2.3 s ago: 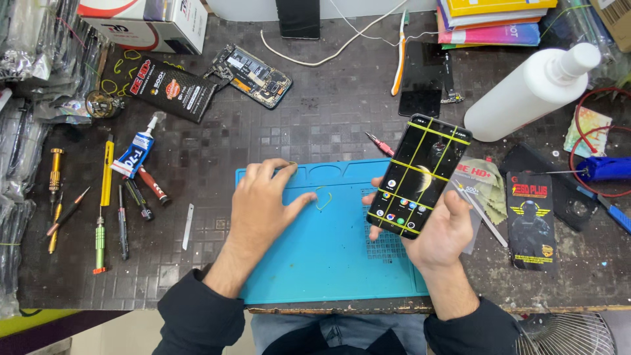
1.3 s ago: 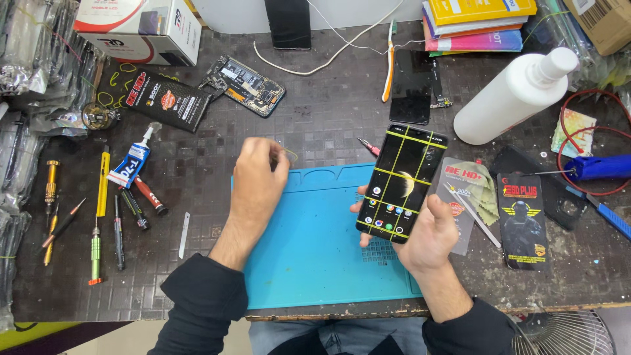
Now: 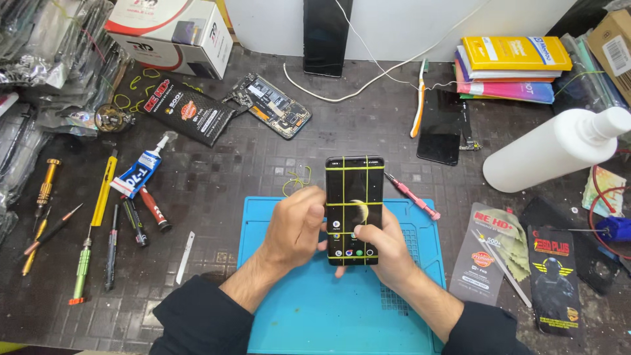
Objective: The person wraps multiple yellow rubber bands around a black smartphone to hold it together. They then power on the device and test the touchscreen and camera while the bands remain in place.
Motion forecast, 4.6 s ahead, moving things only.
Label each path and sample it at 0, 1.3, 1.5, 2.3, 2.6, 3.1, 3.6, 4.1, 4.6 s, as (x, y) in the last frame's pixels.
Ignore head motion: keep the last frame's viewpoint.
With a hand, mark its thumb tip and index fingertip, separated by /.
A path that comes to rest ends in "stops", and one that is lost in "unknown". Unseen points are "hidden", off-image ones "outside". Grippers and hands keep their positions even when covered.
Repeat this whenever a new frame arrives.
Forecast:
black smartphone wrapped in yellow rubber bands: (354, 210) (357, 232) (352, 239) (318, 228) (330, 239) stops
left hand: (321, 204)/(325, 213) (301, 227)/(353, 204) (311, 241)/(366, 213) (281, 192)/(341, 200) (303, 198)/(355, 212) (298, 197)/(351, 210) (298, 198)/(350, 209) (296, 198)/(351, 210) (298, 199)/(354, 213)
right hand: (357, 228)/(339, 205) (373, 238)/(348, 219) (370, 248)/(350, 228) (399, 212)/(394, 226) (364, 244)/(362, 227) (339, 303)/(321, 289) (341, 289)/(330, 274) (345, 270)/(336, 261) (353, 267)/(348, 255)

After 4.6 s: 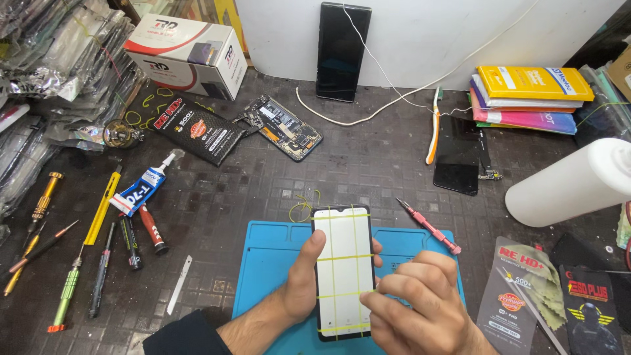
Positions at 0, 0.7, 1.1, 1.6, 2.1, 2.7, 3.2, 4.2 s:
black smartphone wrapped in yellow rubber bands: (345, 272) (349, 277) (348, 276) (348, 274) (348, 278) (360, 283) (362, 288) (361, 290)
left hand: (316, 230)/(374, 247) (327, 234)/(380, 250) (322, 234)/(373, 244) (325, 236)/(371, 247) (324, 238)/(376, 245) (346, 251)/(384, 253) (350, 296)/(392, 257) (342, 311)/(391, 255)
right hand: (375, 309)/(370, 297) (384, 293)/(379, 287) (369, 313)/(371, 253) (363, 323)/(360, 267) (376, 309)/(378, 255) (379, 277)/(392, 227) (367, 296)/(383, 246) (370, 304)/(383, 239)

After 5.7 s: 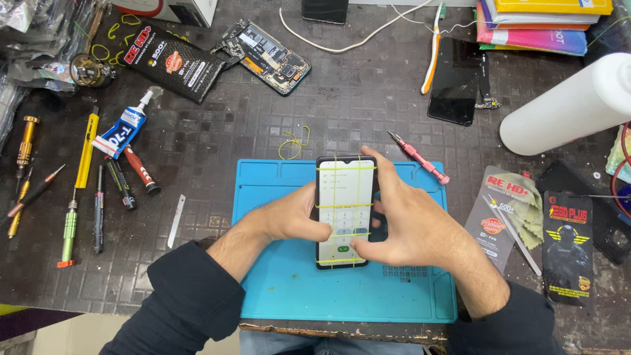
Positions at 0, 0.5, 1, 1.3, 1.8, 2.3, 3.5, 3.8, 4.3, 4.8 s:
black smartphone wrapped in yellow rubber bands: (345, 211) (343, 210) (342, 204) (340, 200) (339, 202) (339, 204) (339, 211) (335, 212) (317, 193) (307, 182)
left hand: (323, 234)/(373, 181) (319, 222)/(358, 178) (332, 183)/(371, 176) (330, 173)/(364, 174) (312, 155)/(366, 164) (307, 155)/(369, 161) (298, 163)/(357, 182) (303, 158)/(363, 182) (263, 137)/(338, 146) (248, 136)/(317, 133)
right hand: (359, 243)/(365, 145) (334, 239)/(379, 138) (349, 247)/(374, 144) (341, 255)/(370, 147) (339, 236)/(376, 146) (352, 205)/(384, 148) (360, 210)/(371, 161) (362, 204)/(366, 158) (363, 196)/(353, 169) (349, 221)/(337, 186)

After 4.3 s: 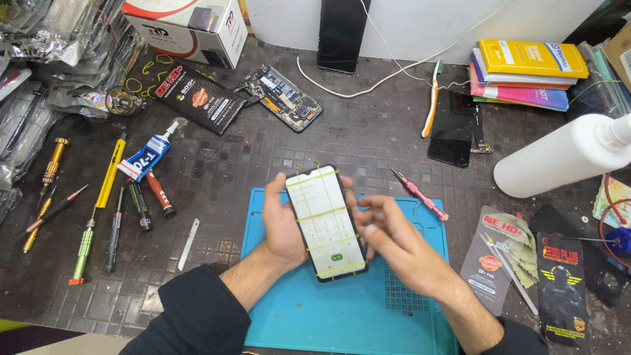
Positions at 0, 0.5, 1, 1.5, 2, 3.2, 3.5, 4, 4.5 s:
black smartphone wrapped in yellow rubber bands: (326, 224) (316, 214) (318, 215) (318, 215) (318, 215) (337, 243) (337, 241) (341, 247) (373, 223)
left hand: (281, 171)/(347, 182) (266, 170)/(328, 170) (269, 170)/(333, 171) (269, 170)/(333, 172) (271, 169)/(334, 172) (306, 186)/(368, 206) (302, 183)/(368, 204) (304, 180)/(363, 196) (325, 193)/(356, 192)
right hand: (368, 229)/(358, 203) (354, 252)/(343, 218) (352, 259)/(341, 222) (352, 258)/(340, 216) (359, 259)/(338, 226) (357, 234)/(328, 242) (365, 233)/(328, 237) (371, 226)/(316, 243) (403, 223)/(348, 219)

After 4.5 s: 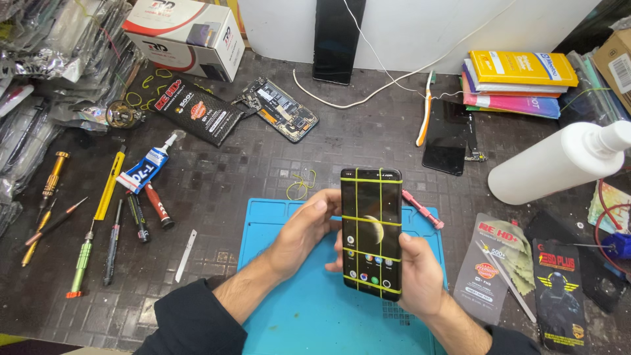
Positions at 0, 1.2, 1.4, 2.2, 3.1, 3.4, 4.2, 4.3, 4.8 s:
black smartphone wrapped in yellow rubber bands: (372, 232) (381, 228) (388, 233) (366, 241) (360, 241) (363, 238) (362, 227) stops
left hand: (323, 202)/(355, 200) (321, 220)/(348, 201) (319, 221)/(349, 207) (333, 240)/(341, 209) (328, 225)/(328, 219) (331, 232)/(328, 223) (332, 206)/(334, 199) (332, 204)/(334, 200) (329, 202)/(333, 205)
right hand: (401, 232)/(347, 228) (417, 220)/(354, 220) (420, 219)/(361, 218) (402, 231)/(340, 241) (396, 234)/(337, 240) (399, 234)/(340, 240) (388, 238)/(352, 220) stops

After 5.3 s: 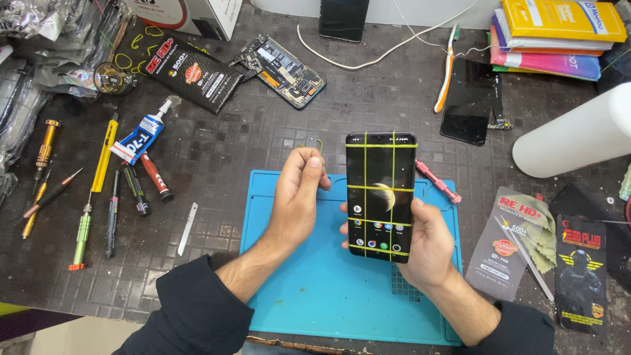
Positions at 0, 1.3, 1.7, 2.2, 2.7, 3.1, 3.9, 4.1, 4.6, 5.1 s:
black smartphone wrapped in yellow rubber bands: (380, 197) (374, 200) (371, 203) (349, 230) (353, 255) (351, 246) stops
left hand: (316, 161)/(325, 168) (338, 179)/(339, 180) (330, 172)/(336, 183) (338, 213)/(371, 177) (332, 201)/(392, 216) (325, 175)/(388, 205) (328, 182)/(386, 206) stops
right hand: (413, 198)/(359, 190) (410, 199)/(352, 194) (408, 200)/(349, 198) (405, 198)/(335, 206) (362, 318)/(383, 253) (370, 316)/(386, 261) (375, 309)/(381, 263) (374, 313)/(381, 262) (379, 309)/(381, 265) (371, 314)/(380, 266)

